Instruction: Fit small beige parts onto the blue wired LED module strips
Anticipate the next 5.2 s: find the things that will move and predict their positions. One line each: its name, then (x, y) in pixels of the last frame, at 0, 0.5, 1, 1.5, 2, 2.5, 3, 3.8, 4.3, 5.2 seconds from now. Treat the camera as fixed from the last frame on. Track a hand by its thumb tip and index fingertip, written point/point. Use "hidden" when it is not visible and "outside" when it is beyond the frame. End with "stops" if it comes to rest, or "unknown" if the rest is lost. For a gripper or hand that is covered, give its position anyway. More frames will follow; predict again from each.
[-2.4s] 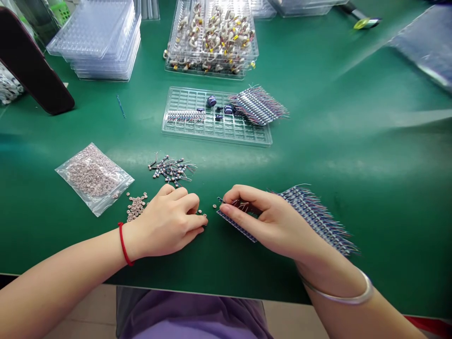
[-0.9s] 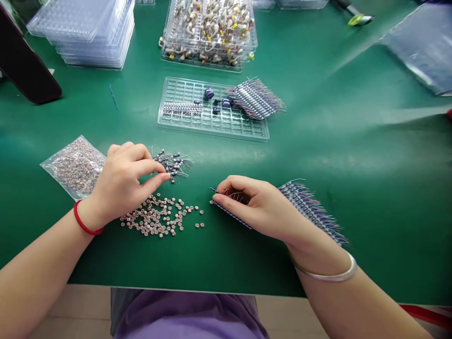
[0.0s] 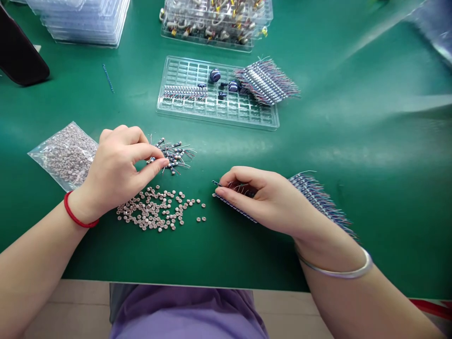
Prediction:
blue wired LED module strip: (237, 201) (239, 200) (239, 208) (239, 209) (239, 209) (238, 209) (236, 206) (235, 198) (234, 200) (238, 209)
left hand: (165, 159)/(159, 163) (164, 159)/(160, 163) (164, 159)/(159, 165) (164, 159)/(160, 165) (164, 159)/(160, 164) (164, 159)/(160, 163) (164, 159)/(160, 164) (167, 160)/(162, 163) (169, 161)/(164, 164) (176, 176)/(173, 178)

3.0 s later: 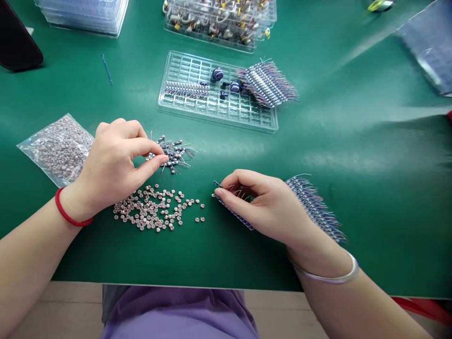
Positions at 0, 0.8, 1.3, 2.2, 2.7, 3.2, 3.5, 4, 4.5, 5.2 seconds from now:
blue wired LED module strip: (235, 207) (234, 199) (233, 201) (238, 211) (233, 230) (229, 232) (230, 234) (233, 238) (235, 242) (231, 235)
left hand: (164, 157)/(159, 162) (167, 158)/(161, 161) (169, 159)/(164, 162) (176, 174)/(172, 177) (212, 222)/(206, 225) (215, 238)/(211, 222) (212, 236)/(210, 223) (205, 230)/(211, 222) (205, 230)/(210, 222) (210, 236)/(210, 225)
right hand: (218, 191)/(227, 200) (220, 194)/(225, 203) (220, 195)/(223, 204) (218, 191)/(226, 199) (216, 214)/(217, 214) (220, 212)/(217, 213) (216, 214)/(215, 212) (213, 213)/(215, 214) stops

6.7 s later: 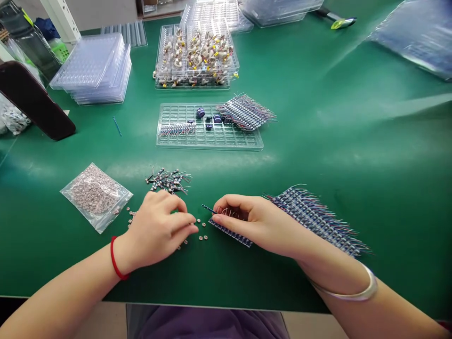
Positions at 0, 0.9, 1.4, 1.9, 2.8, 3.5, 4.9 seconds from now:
blue wired LED module strip: (231, 227) (236, 224) (234, 231) (233, 238) (234, 239) (234, 237) (235, 233)
left hand: (194, 224)/(191, 224) (214, 258)/(209, 222) (193, 217)/(185, 202) (168, 188)/(166, 188) (170, 188)/(167, 188) stops
right hand: (210, 217)/(217, 222) (215, 216)/(221, 222) (217, 218)/(223, 225) (217, 223)/(222, 229) (217, 224)/(224, 231) (216, 224)/(226, 231) (222, 226)/(225, 235)

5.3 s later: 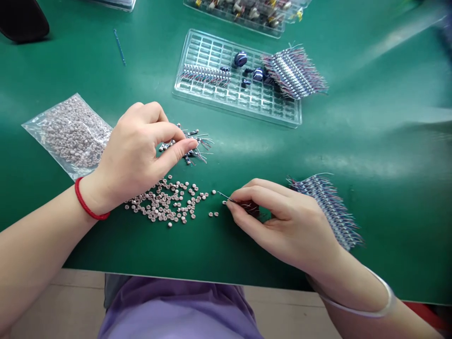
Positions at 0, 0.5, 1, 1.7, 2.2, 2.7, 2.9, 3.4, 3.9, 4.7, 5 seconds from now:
blue wired LED module strip: (247, 209) (248, 210) (247, 227) (257, 200) (264, 198) (258, 202) (247, 206) (246, 201) (246, 199) (245, 201) (245, 204)
left hand: (194, 143)/(183, 148) (199, 155)/(189, 158) (226, 214)/(226, 219) (207, 176)/(203, 175) (209, 186)/(205, 192) (203, 184)/(200, 186) (202, 195)/(199, 195) (209, 220)/(204, 195) (210, 225)/(205, 196) stops
right hand: (235, 201)/(234, 214) (233, 198)/(236, 209) (235, 215)/(236, 211) (240, 179)/(233, 181) (248, 176)/(240, 180) (237, 185)/(237, 194) (227, 192)/(228, 201) (226, 185)/(229, 195) (225, 187)/(227, 196) (225, 190)/(227, 199) (226, 190)/(227, 198)

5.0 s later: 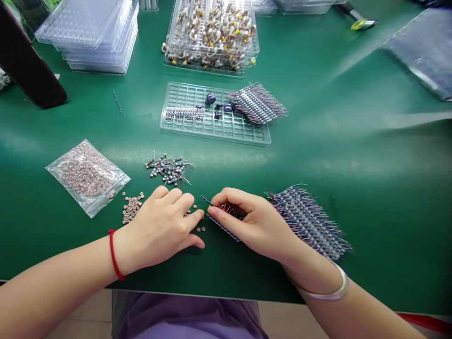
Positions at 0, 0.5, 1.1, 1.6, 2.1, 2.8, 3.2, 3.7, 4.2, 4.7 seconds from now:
blue wired LED module strip: (227, 220) (221, 233) (220, 234) (220, 235) (220, 225) (218, 233) (214, 232) (208, 229) (220, 213) (222, 207)
left hand: (202, 243)/(198, 214) (177, 194)/(166, 204) (178, 194)/(165, 206) (178, 196)/(164, 208) (180, 197)/(167, 209) (179, 196)/(172, 208) (205, 230)/(200, 220) (198, 220)/(201, 223) (174, 180)/(175, 179) (199, 229)/(190, 209)
right hand: (210, 209)/(213, 215) (206, 212)/(211, 220) (206, 213)/(214, 222) (206, 213)/(213, 220) (207, 216)/(210, 226) (205, 221)/(206, 233) (201, 216)/(210, 220) (200, 219)/(207, 216) (210, 201)/(216, 199) (208, 198)/(216, 204)

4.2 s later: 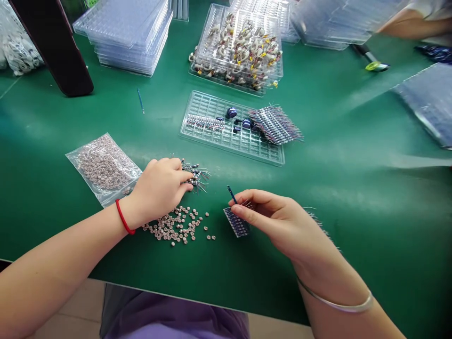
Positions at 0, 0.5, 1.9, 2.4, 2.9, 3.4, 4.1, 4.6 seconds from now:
left hand: (190, 183)/(190, 182) (211, 235)/(202, 214) (174, 157)/(170, 149) (179, 157)/(173, 148) (180, 159)/(173, 150) (180, 160)/(175, 148) (181, 161)/(176, 149) (182, 163)/(177, 152)
right hand: (231, 208)/(232, 208) (228, 205)/(231, 212) (221, 212)/(223, 223) (222, 213)/(223, 222) (222, 213)/(224, 222) (223, 212)/(225, 223) (222, 214)/(223, 223) (223, 216)/(219, 228)

